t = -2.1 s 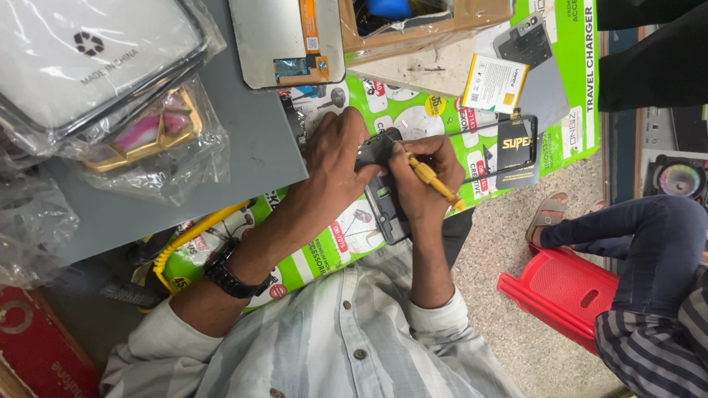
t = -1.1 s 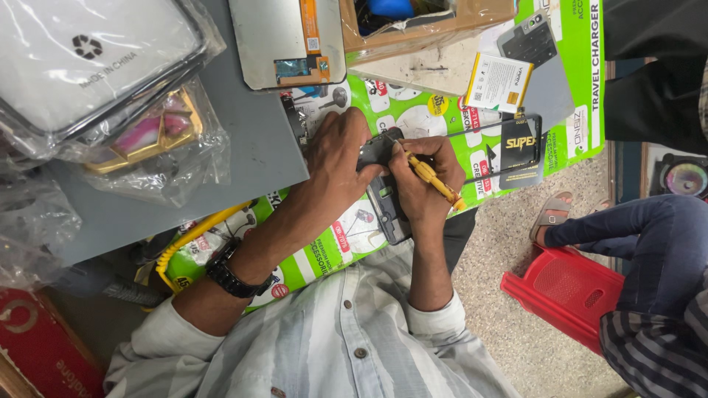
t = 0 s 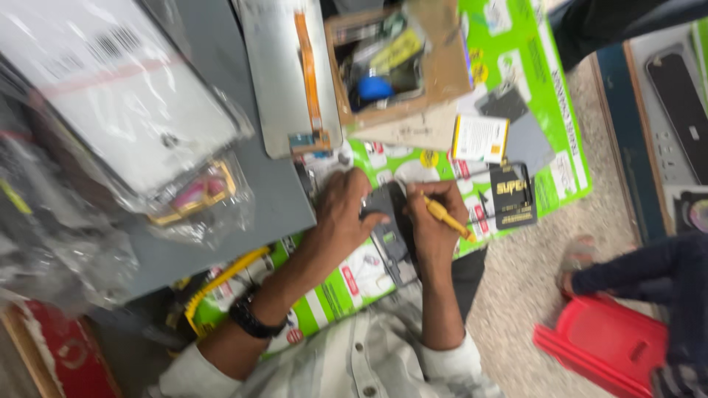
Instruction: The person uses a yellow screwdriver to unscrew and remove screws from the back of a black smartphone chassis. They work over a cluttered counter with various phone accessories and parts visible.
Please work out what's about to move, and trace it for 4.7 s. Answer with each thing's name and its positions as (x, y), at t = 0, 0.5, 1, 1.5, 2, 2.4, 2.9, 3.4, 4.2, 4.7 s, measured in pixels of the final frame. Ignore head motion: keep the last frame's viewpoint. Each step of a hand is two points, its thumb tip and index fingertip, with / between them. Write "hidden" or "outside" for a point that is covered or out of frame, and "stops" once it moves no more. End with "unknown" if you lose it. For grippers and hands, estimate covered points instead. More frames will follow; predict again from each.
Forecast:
yellow screwdriver: (441, 213) (475, 229) (432, 208) (432, 208) (432, 208) (432, 208) (432, 208) (401, 200) (425, 233) (420, 230)
black smartphone chassis: (394, 234) (404, 240) (414, 238) (421, 245) (446, 248) (419, 241) (416, 239) (404, 243) (396, 238) (394, 234)
left hand: (388, 219)/(366, 189) (399, 220)/(378, 193) (400, 219)/(381, 191) (405, 225)/(387, 195) (430, 217)/(406, 183) (405, 224)/(384, 194) (404, 224)/(384, 194) (395, 222)/(375, 189) (388, 216)/(377, 181) (386, 212)/(377, 181)
right hand: (411, 186)/(417, 190) (440, 187)/(434, 205) (524, 205)/(553, 185) (528, 276)/(546, 251) (425, 247)/(425, 217) (486, 295)/(485, 263) (548, 240)/(573, 199) (404, 211)/(412, 203) (402, 209)/(408, 206) (399, 208)/(406, 206)

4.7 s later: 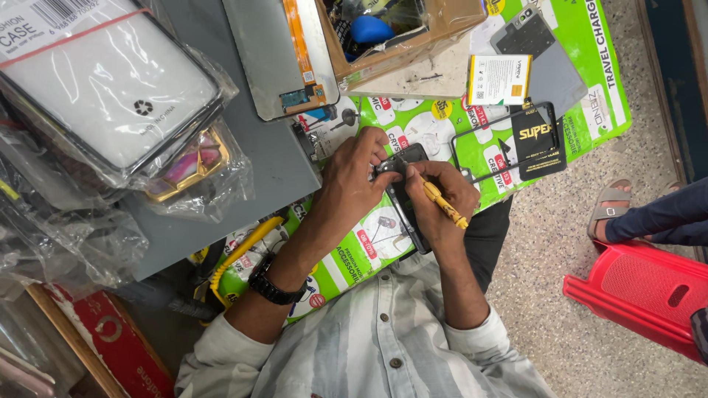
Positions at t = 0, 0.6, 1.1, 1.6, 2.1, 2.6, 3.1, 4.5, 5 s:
yellow screwdriver: (434, 193) (437, 192) (440, 191) (440, 190) (438, 191) (466, 212) (495, 230) (457, 239) (454, 227)
black smartphone chassis: (406, 199) (407, 198) (407, 199) (406, 198) (405, 198) (419, 202) (378, 235) (385, 202) (384, 202)
left hand: (397, 175)/(383, 142) (397, 175)/(379, 152) (399, 176)/(376, 156) (399, 175)/(377, 156) (398, 175)/(377, 154) (416, 187)/(403, 146) (408, 208)/(414, 183) (409, 226)/(409, 164) (407, 229)/(407, 165)
right hand: (411, 170)/(418, 167) (414, 164)/(420, 166) (417, 164)/(422, 164) (419, 163)/(422, 166) (416, 165)/(421, 168) (447, 180)/(461, 170) (473, 205)/(479, 192) (433, 210)/(447, 212) (432, 197)/(441, 199)

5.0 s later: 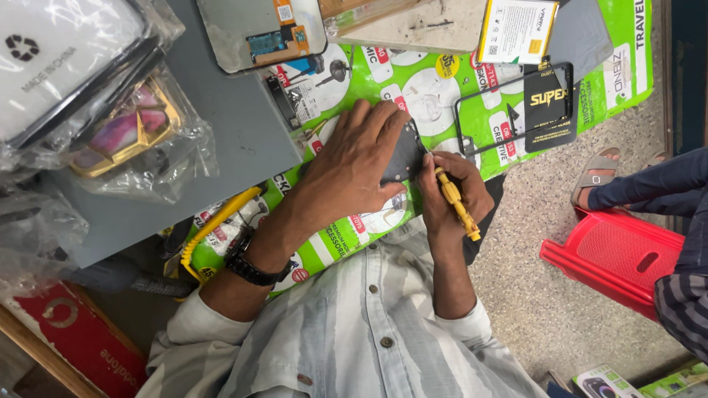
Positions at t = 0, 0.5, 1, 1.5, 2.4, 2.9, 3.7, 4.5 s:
right hand: (428, 159)/(438, 161) (421, 161)/(433, 162) (421, 163)/(434, 166) (422, 163)/(436, 166) (438, 153)/(451, 156) (423, 163)/(440, 166) (427, 163)/(443, 167) (422, 159)/(437, 165)

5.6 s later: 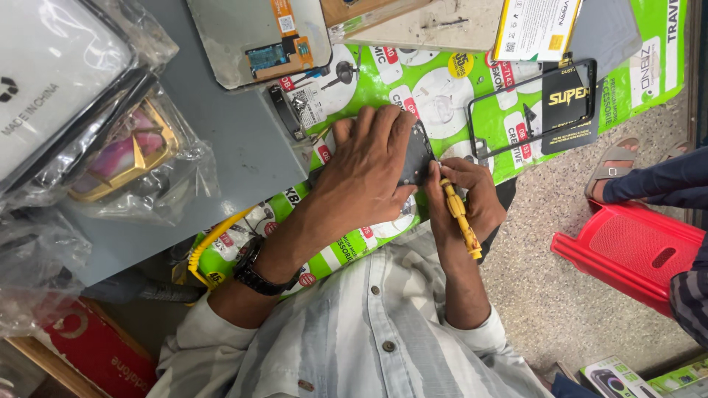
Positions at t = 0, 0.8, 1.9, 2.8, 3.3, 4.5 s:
yellow screwdriver: (456, 207) (461, 199) (479, 226) (462, 208) (457, 202) (479, 184)
black smartphone chassis: (374, 165) (374, 162) (395, 156) (384, 157) (379, 158) (396, 169)
left hand: (409, 193)/(410, 118) (410, 192)/(409, 118) (424, 198)/(411, 129) (415, 203)/(412, 133) (413, 202)/(409, 131) (429, 132)/(436, 136)
right hand: (431, 164)/(449, 172) (434, 164)/(448, 165) (454, 190)/(476, 189) (435, 170)/(449, 173) (432, 166)/(445, 166) (445, 170)/(462, 155)

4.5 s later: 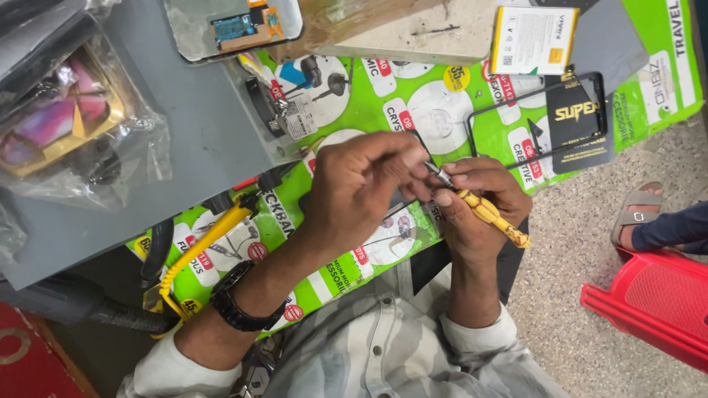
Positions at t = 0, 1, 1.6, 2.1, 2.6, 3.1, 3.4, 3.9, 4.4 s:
yellow screwdriver: (482, 209) (473, 213) (471, 218) (479, 214) (482, 204) (490, 213) (483, 217) (474, 215) (464, 212)
left hand: (415, 147)/(425, 153) (420, 173)/(420, 162) (412, 172)/(409, 170) (420, 173)/(418, 173) (407, 188)/(379, 130) (409, 203)/(386, 157) (413, 172)/(383, 163) (405, 172)/(380, 167) (406, 174)/(379, 168)
right hand: (442, 194)/(460, 178) (431, 200)/(452, 196) (428, 210)/(450, 200) (444, 219)/(462, 195) (451, 172)/(473, 167) (460, 180)/(476, 179) (448, 184)/(466, 183) (438, 184)/(453, 182) (430, 178)/(447, 176)

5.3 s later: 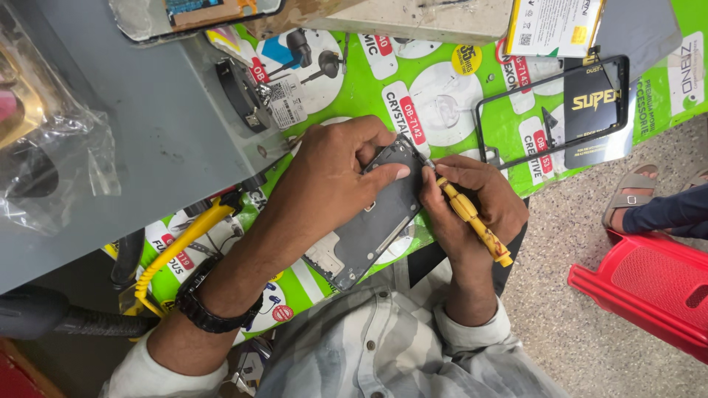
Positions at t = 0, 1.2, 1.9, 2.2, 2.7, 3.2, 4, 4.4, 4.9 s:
yellow screwdriver: (461, 206) (480, 221) (464, 227) (461, 229) (456, 220) (457, 224) (498, 223) (484, 230) (477, 223)
black smartphone chassis: (365, 214) (369, 227) (363, 231) (365, 232) (367, 232) (364, 237) (378, 218) (386, 182) (385, 180)
left hand: (404, 176)/(389, 150) (408, 189)/(398, 166) (404, 191)/(392, 171) (405, 192)/(392, 171) (407, 188)/(391, 170) (408, 193)/(390, 173) (413, 189)/(396, 163) (412, 182)/(400, 164) (412, 179)/(402, 167)
right hand: (426, 170)/(446, 167) (440, 187)/(457, 188) (424, 184)/(445, 190) (420, 182)/(443, 188) (416, 177)/(435, 182) (416, 176)/(437, 185) (461, 188)/(478, 187) (447, 192)/(467, 197) (441, 196)/(463, 196)

